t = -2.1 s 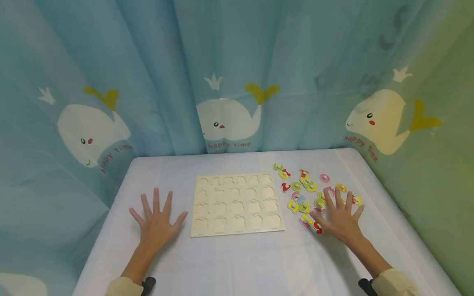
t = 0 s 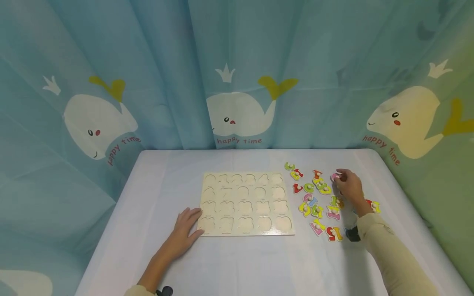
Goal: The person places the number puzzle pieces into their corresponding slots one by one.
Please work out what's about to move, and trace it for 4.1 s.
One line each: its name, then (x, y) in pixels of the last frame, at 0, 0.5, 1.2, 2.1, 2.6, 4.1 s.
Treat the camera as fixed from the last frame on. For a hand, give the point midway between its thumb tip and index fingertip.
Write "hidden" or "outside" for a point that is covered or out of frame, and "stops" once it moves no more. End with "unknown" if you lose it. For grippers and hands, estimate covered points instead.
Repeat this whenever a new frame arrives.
pink number 0 puzzle piece: (335, 177) (300, 173) (251, 181) (216, 181) (208, 179) (211, 180)
right hand: (337, 174) (300, 171) (250, 179) (215, 179) (208, 177) (258, 164)

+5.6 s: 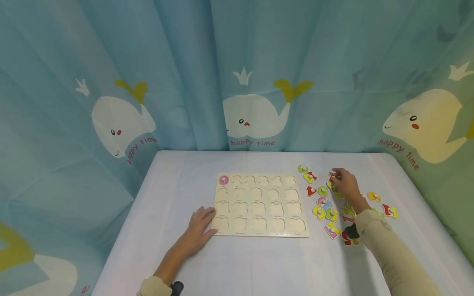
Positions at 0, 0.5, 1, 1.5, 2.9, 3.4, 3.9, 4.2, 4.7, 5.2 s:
red-orange number 1 puzzle piece: (333, 177) (328, 175) (305, 174) (270, 178) (238, 179) stops
right hand: (333, 174) (331, 168) (307, 169) (271, 171) (237, 177) (235, 177) (236, 176) (247, 172) (274, 171) (312, 174)

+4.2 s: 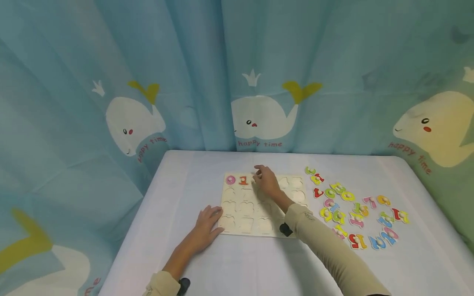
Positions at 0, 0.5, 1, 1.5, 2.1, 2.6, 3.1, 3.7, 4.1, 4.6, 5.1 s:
blue number 2 puzzle piece: (377, 243) (377, 243) (377, 243) (377, 243) (377, 243) (377, 243) (377, 243) (376, 239) (371, 229) (334, 212) (297, 193)
right hand: (254, 172) (281, 172) (320, 176) (327, 181) (350, 185) (375, 202) (388, 222) (376, 240) (371, 229) (333, 209) (297, 190)

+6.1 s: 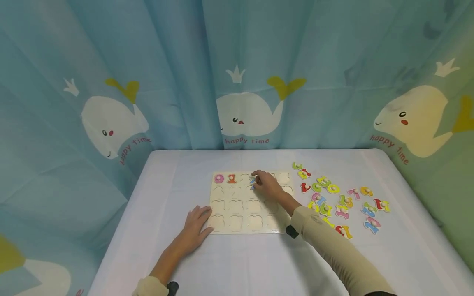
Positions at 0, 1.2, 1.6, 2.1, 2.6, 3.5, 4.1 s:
blue number 2 puzzle piece: (253, 182) (244, 178) stops
green number 3 puzzle piece: (297, 166) (297, 166) (297, 166) (297, 166) (297, 166) (281, 168) (265, 177)
right hand: (252, 180) (245, 174) (265, 163) (293, 160) (299, 164) (284, 163) (265, 174)

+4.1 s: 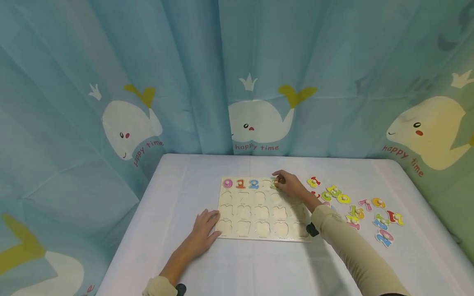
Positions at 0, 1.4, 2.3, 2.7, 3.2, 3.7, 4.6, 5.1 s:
red number 4 puzzle piece: (313, 194) (313, 194) (313, 194) (313, 194) (313, 194) (313, 194) (293, 185) (283, 183)
right hand: (274, 180) (265, 180) (272, 179) (293, 181) (314, 191) (312, 193) (291, 183) (281, 182)

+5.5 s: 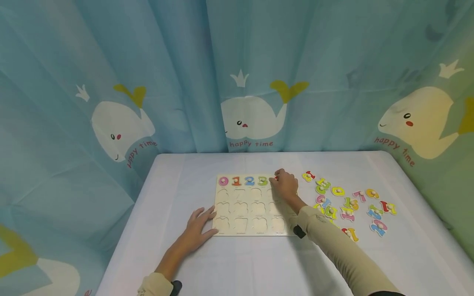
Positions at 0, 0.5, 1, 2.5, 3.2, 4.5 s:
right hand: (274, 177) (274, 175) (296, 168) (336, 175) (347, 178) (318, 206)

